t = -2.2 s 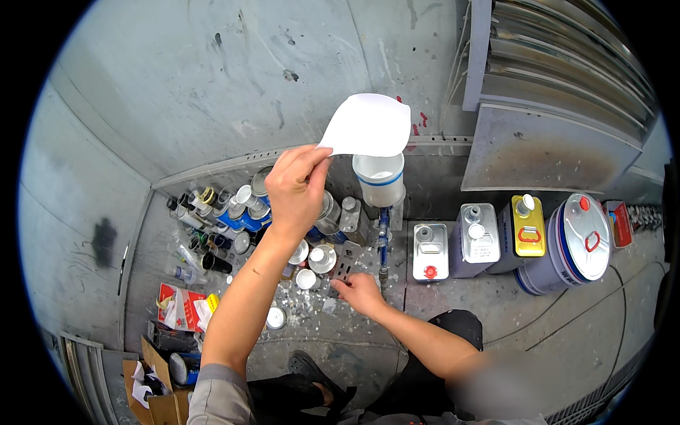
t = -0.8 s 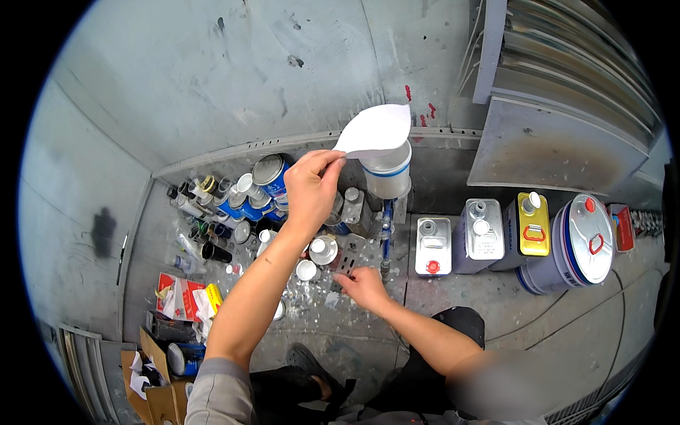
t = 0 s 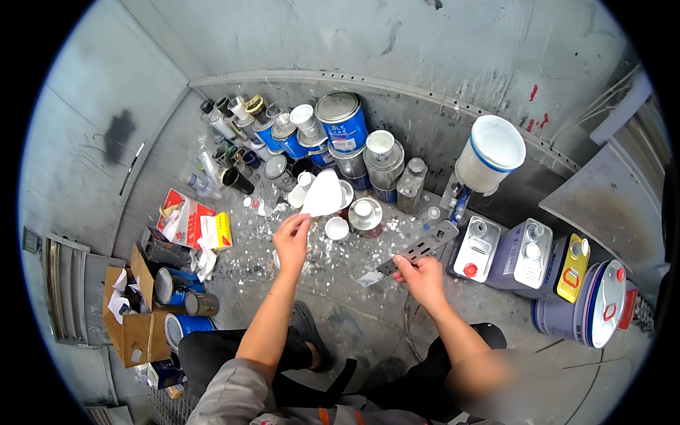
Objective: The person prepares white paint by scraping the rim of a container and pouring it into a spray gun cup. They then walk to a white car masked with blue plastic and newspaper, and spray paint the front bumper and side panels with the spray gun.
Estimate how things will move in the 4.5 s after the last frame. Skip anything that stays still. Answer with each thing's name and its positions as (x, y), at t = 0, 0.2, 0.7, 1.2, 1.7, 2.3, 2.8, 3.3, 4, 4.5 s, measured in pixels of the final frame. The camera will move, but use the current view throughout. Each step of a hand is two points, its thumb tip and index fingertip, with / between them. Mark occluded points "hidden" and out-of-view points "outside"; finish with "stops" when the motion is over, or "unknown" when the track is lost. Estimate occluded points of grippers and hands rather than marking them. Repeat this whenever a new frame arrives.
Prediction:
white paper paint strainer: (323, 194) (325, 221) (330, 229) stops
perforated metal mixing stick: (410, 254) (412, 255) (410, 265) (495, 295) (597, 306) (598, 296) (600, 302) stops
blue spray gun with white cup: (471, 183) (471, 183) (471, 183) (471, 183) (471, 183) (471, 183) (471, 183) (469, 182) (480, 190) (381, 267)
round white spray cup lid: (276, 258) (276, 258) (276, 258) (276, 258) (276, 258) (276, 258) (276, 258) (276, 258) (258, 241) (244, 226)
long air hose: (407, 319) (407, 319) (407, 319) (407, 319) (407, 319) (407, 319) (407, 319) (401, 310) (405, 309) (510, 358)
left hand: (310, 220)/(310, 215) (310, 242)/(310, 237) (308, 255)/(307, 229) (262, 241)/(270, 213) (278, 254)/(287, 228) (275, 269)/(282, 243) (293, 292)/(302, 269) (231, 287)/(229, 276) (302, 270)/(298, 248) (225, 221)/(248, 220)
right hand: (396, 257)/(395, 265) (396, 260)/(395, 266) (400, 261)/(398, 270) (522, 294)/(509, 292) (599, 319)/(596, 306) (602, 306)/(598, 294) (543, 284)/(540, 274) (449, 223)/(478, 207) (469, 229)/(475, 227) (378, 281)/(384, 268)

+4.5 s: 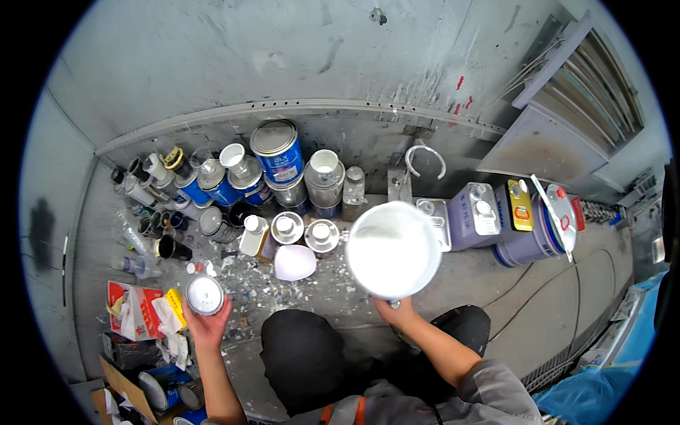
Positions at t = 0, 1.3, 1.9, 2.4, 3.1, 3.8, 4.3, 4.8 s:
blue spray gun with white cup: (394, 271) (386, 233) (390, 235) (525, 264) hidden hidden hidden hidden
round white spray cup lid: (204, 294) (387, 188) (405, 202) (617, 192) hidden hidden hidden hidden
long air hose: (510, 292) (535, 284) (539, 307) (632, 264) hidden hidden hidden hidden
left hand: (185, 297)/(206, 286) (387, 241)/(407, 164) (395, 256)/(430, 208) (630, 320)/(643, 275) unknown
right hand: (373, 289)/(374, 275) (374, 265)/(383, 235) (374, 267)/(379, 235) (449, 325)/(457, 261) unknown

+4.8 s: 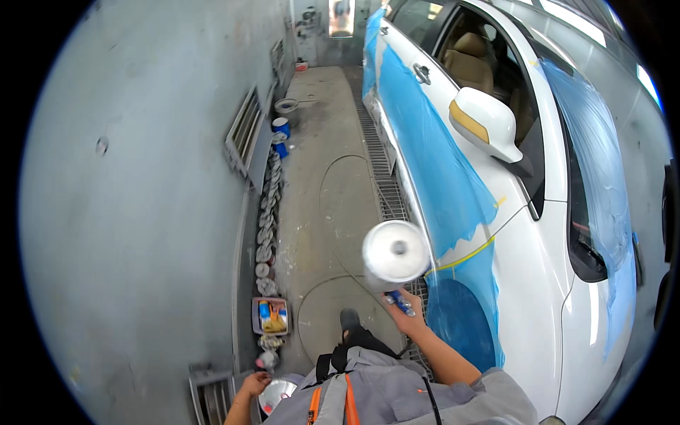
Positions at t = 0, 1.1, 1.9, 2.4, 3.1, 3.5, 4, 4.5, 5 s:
blue spray gun with white cup: (387, 284) (354, 101) (370, 70) (364, 53) (355, 22) (356, 13) (347, 20) (342, 17) (340, 21)
round white spray cup lid: (396, 250) (371, 86) (389, 60) (379, 41) (355, 5) outside (339, 6) (340, 5) (354, 12)
long air hose: (329, 279) (333, 129) (339, 90) (327, 72) (327, 44) (335, 29) (334, 40) (327, 35) (323, 39)
left hand: (271, 383)/(269, 379) (260, 180)/(261, 181) (281, 129)/(281, 132) (287, 112)/(288, 115) (301, 77)/(304, 78) (319, 59)/(324, 58) (329, 57)/(330, 58) (324, 48)/(327, 48) (314, 51)/(316, 51)
right hand: (387, 296)/(388, 290) (341, 108)/(345, 110) (357, 76)/(357, 79) (354, 58)/(354, 60) (350, 26)/(357, 26) (352, 16)/(357, 17) (342, 22)/(347, 24) (336, 21)/(340, 20) (336, 22)/(339, 22)

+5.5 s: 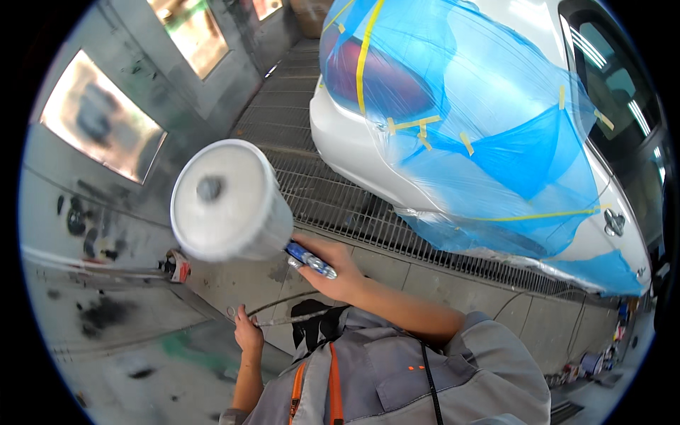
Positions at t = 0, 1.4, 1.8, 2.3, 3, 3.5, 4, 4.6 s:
blue spray gun with white cup: (278, 236) (197, 197) (194, 197) (198, 198) (189, 204) (155, 251) (183, 249) (341, 312)
round white spray cup lid: (218, 198) (193, 135) (186, 132) (187, 132) (178, 141) (124, 224) (160, 217) (393, 344)
long air hose: (285, 321) (201, 304) (202, 309) (204, 310) (204, 314) (198, 299) (197, 281) (254, 299)
left hand: (256, 320)/(245, 307) (211, 304)/(210, 293) (214, 311)/(214, 304) (214, 310)/(214, 304) (214, 314)/(215, 308) (196, 285)/(198, 286) (188, 264)/(188, 261) (223, 268)/(223, 265)
right hand: (302, 274)/(292, 241) (195, 232)/(201, 232) (195, 224)/(200, 228) (196, 224)/(203, 224) (191, 238)/(198, 232) (167, 274)/(169, 255) (187, 270)/(192, 250) (310, 308)/(314, 304)

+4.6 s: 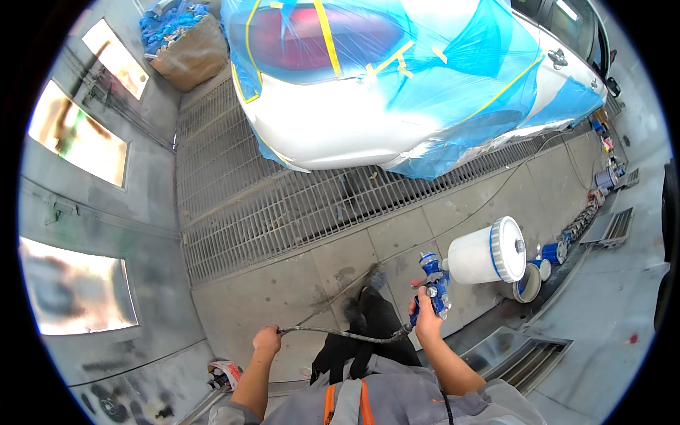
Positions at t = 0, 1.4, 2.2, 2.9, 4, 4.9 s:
blue spray gun with white cup: (446, 268) (417, 223) (407, 211) (419, 209) (435, 223) (387, 241)
round white spray cup lid: (511, 249) (450, 220) (441, 201) (452, 204) (468, 239) (426, 251)
long air hose: (345, 335) (352, 259) (353, 257) (361, 243) (364, 240) (315, 256)
left hand: (281, 336)/(278, 333) (316, 249)/(317, 243) (315, 248)/(315, 243) (316, 240)/(311, 235) (320, 237)/(319, 232) (272, 232)/(271, 228)
right hand: (418, 289)/(416, 283) (403, 229)/(400, 230) (395, 220)/(393, 221) (407, 215)/(405, 213) (420, 225)/(420, 222) (369, 246)/(373, 242)

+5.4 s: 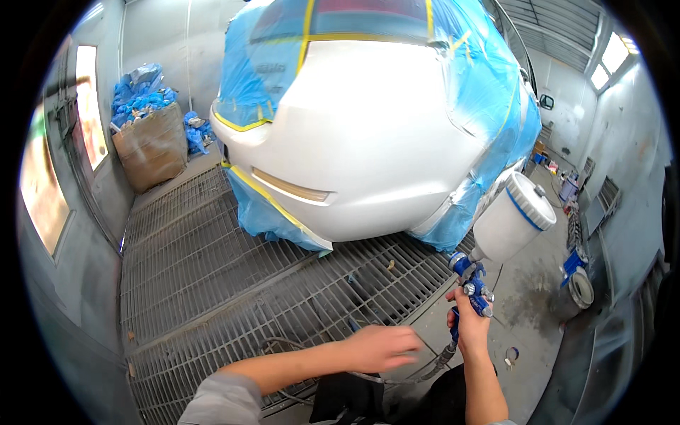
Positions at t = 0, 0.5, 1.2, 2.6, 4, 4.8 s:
blue spray gun with white cup: (478, 256) (444, 279) (444, 275) (452, 314) (400, 284) (398, 286)
round white spray cup lid: (532, 199) (471, 230) (470, 227) (518, 251) (421, 252) (417, 255)
long air hose: (393, 381) (384, 394) (389, 392) (317, 405) (347, 370) (334, 371)
left hand: (406, 361)/(410, 348) (453, 325)/(452, 320) (454, 323)/(453, 319) (232, 352)/(224, 352) (266, 379)/(260, 369) (251, 346)/(247, 337)
right hand: (457, 290)/(456, 291) (439, 309)/(442, 304) (438, 308)/(438, 310) (434, 344)/(432, 336) (390, 300)/(390, 305) (387, 305)/(386, 309)

